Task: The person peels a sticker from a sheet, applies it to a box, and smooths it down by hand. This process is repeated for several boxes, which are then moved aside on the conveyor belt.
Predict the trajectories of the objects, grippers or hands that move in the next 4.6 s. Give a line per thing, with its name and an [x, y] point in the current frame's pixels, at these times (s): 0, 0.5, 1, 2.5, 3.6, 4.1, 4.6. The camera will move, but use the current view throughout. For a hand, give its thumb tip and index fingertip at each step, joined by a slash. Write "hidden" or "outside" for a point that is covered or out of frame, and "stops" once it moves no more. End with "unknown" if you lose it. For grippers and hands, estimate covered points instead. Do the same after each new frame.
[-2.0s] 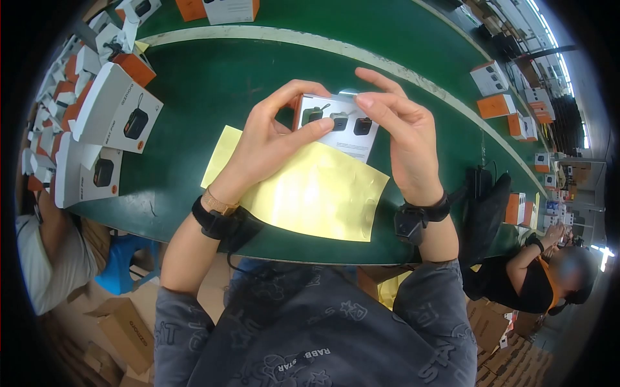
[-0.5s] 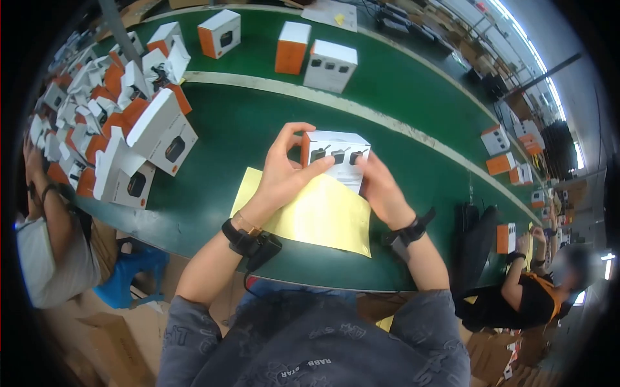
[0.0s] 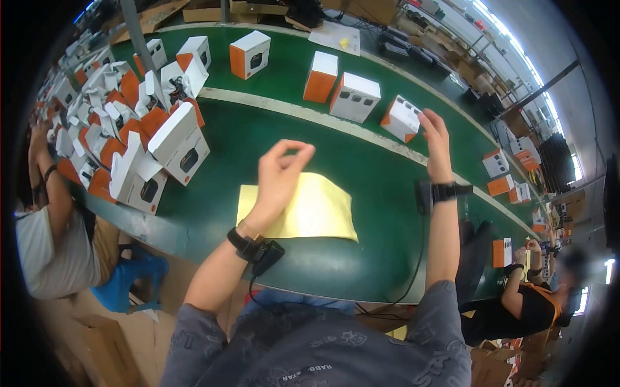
yellow sticker sheet: [305, 208] [318, 176] [328, 188] [320, 187] [326, 222] [310, 236] [309, 260]
white and orange box: [402, 119] [487, 167] stops
white and orange box: [195, 53] [195, 53] [195, 53] [195, 53] [330, 78] [343, 172] [356, 217]
left hand: [310, 149]/[308, 151] [281, 133]/[287, 134] [326, 166]/[327, 157] [316, 162]/[308, 149] [327, 183]/[325, 175] [335, 179]/[329, 140] [341, 226]/[355, 168]
right hand: [424, 112]/[420, 112] [339, 168]/[333, 165] [353, 166]/[362, 156] [337, 189]/[342, 185] [316, 86]/[349, 54] [360, 168]/[363, 115] [370, 185]/[370, 181]

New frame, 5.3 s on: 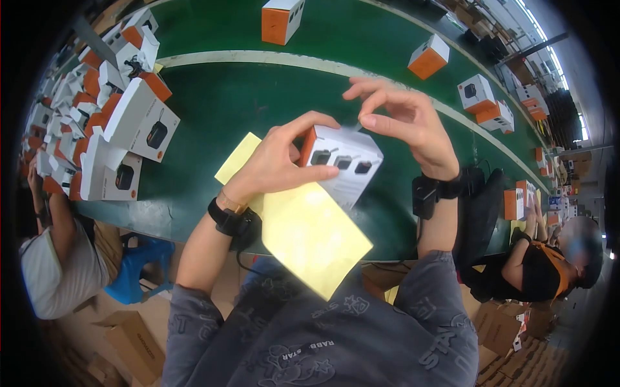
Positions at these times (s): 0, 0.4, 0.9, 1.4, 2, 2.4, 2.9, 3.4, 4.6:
yellow sticker sheet: [305, 230] [298, 199] [297, 199] [298, 200] [298, 201] [298, 199] [295, 195] [292, 201] [303, 115]
white and orange box: [341, 164] [336, 147] [335, 148] [335, 149] [334, 149] [336, 147] [333, 143] [331, 144] [428, 54]
clear seal sticker: [353, 127] [346, 118] [341, 121] [337, 120] [338, 119] [338, 118] [334, 115] hidden hidden
left hand: [332, 173]/[334, 128] [331, 151]/[329, 123] [332, 152]/[329, 123] [333, 152]/[330, 124] [332, 150]/[329, 122] [332, 152]/[330, 122] [331, 149]/[325, 115] [329, 162]/[325, 110] [265, 84]/[282, 92]
right hand: [364, 127]/[362, 123] [359, 124]/[362, 118] [353, 132]/[354, 129] [352, 125]/[351, 119] [351, 125]/[352, 118] [347, 124]/[355, 103] [336, 125]/[335, 120] [339, 99]/[333, 88] [331, 95]/[326, 101]

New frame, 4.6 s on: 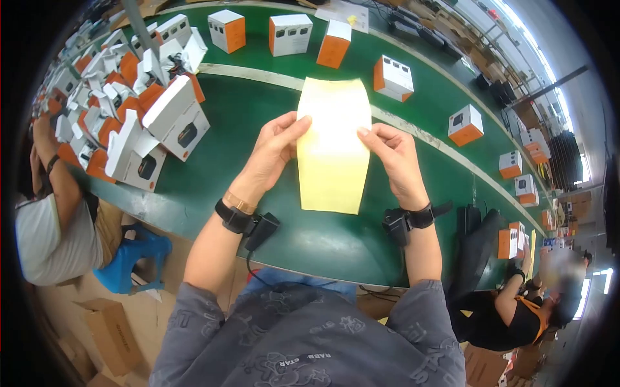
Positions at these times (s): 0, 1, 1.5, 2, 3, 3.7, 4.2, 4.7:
yellow sticker sheet: [332, 145] [311, 162] [311, 160] [311, 163] [314, 162] [299, 168] [253, 165] [278, 188]
white and orange box: [174, 31] [174, 31] [174, 31] [174, 31] [174, 31] [289, 33] [314, 41] [341, 151]
clear seal sticker: hidden hidden hidden hidden [380, 116] outside [339, 8] [394, 72]
left hand: [306, 113]/[317, 122] [322, 141]/[323, 128] [321, 141]/[318, 126] [321, 141]/[321, 127] [308, 130]/[312, 129] [289, 120]/[285, 144] [230, 102]/[224, 109] [333, 159]/[333, 128]
right hand: [358, 132]/[353, 136] [340, 154]/[340, 147] [334, 156]/[337, 147] [335, 156]/[337, 155] [386, 125]/[388, 115] [315, 42]/outside [328, 60]/[344, 6] [363, 138]/[393, 81]

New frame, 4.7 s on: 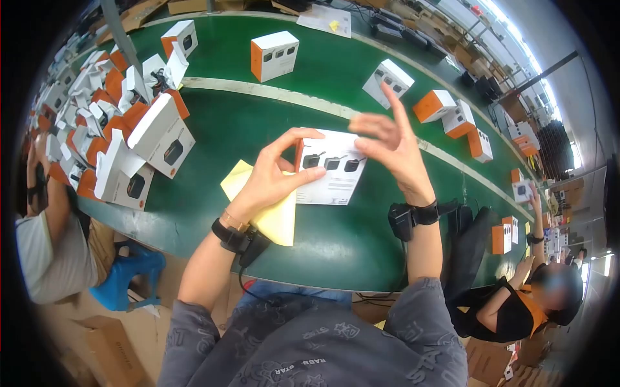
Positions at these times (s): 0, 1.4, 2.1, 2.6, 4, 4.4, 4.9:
yellow sticker sheet: [268, 205] [275, 211] [278, 212] [279, 210] [282, 196] [342, 114] [321, 147]
white and orange box: [329, 167] [332, 172] [336, 174] [335, 171] [443, 120] stops
clear seal sticker: [381, 79] [335, 146] [337, 147] [336, 143] hidden hidden hidden
left hand: [322, 173]/[321, 141] [325, 171]/[323, 148] [328, 173]/[326, 148] [327, 175]/[325, 148] [256, 140]/[252, 158] [299, 139]/[299, 139] [289, 133]/[297, 133]
right hand: [352, 150]/[380, 88] [347, 155]/[347, 149] [350, 147]/[359, 131] [340, 155]/[338, 146] [300, 173]/[282, 214] [362, 118]/[350, 110] [340, 133]/[339, 109]

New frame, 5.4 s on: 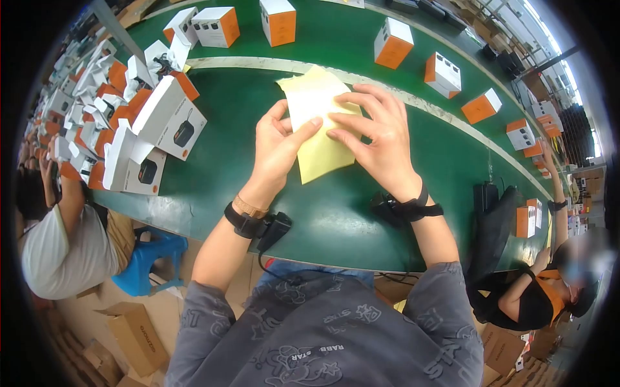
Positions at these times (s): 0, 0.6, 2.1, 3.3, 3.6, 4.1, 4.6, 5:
yellow sticker sheet: [318, 121] [323, 123] [312, 122] [331, 201] [331, 208] [340, 205] [346, 206] [343, 201]
white and orange box: [181, 26] [181, 26] [181, 26] [181, 26] [326, 23] [352, 33] [373, 34] [383, 37]
clear seal sticker: hidden hidden [322, 128] outside outside outside outside outside
left hand: [322, 120]/[313, 101] [320, 123]/[308, 104] [317, 121]/[303, 99] [337, 158]/[338, 151] [342, 163]/[345, 158] [342, 158]/[342, 155] [345, 160]/[347, 156] [347, 155]/[347, 153]
right hand: [336, 133]/[336, 117] [344, 137]/[341, 133] [330, 133]/[329, 125] [356, 41]/[394, 2] [322, 19]/outside [356, 25]/[316, 1] [373, 40]/outside [375, 50]/outside

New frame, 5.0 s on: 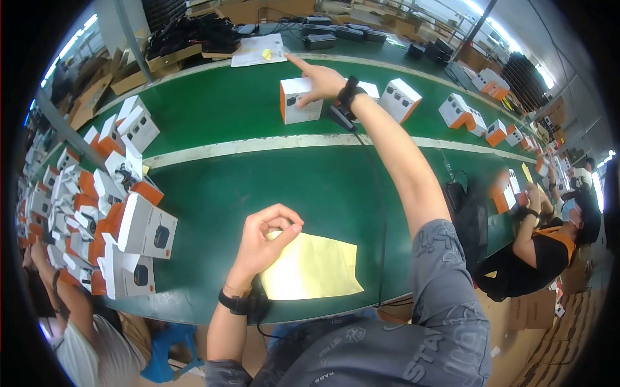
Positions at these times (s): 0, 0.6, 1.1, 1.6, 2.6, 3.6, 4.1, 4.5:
yellow sticker sheet: [310, 266] [305, 281] [287, 271] [294, 250] [305, 280] [304, 277] [304, 264] [271, 224]
white and orange box: [139, 129] [139, 129] [159, 124] [262, 197] [308, 229] [303, 226] [292, 208] [308, 129]
clear seal sticker: [286, 51] [198, 51] [145, 96] [255, 105] [317, 181] hidden hidden hidden
left hand: [300, 225]/[300, 223] [311, 242]/[312, 240] [292, 224]/[292, 224] [277, 212]/[239, 168] [309, 234]/[304, 201] [307, 232]/[289, 197] [293, 211]/[267, 183] [211, 184]/[234, 195]
right hand: [303, 107]/[285, 56] [208, 108]/[201, 52] [176, 124]/[145, 97] [287, 189]/[268, 112] [320, 185]/[319, 179] [304, 212]/[302, 189] [302, 199]/[299, 181] [346, 106]/[335, 108]

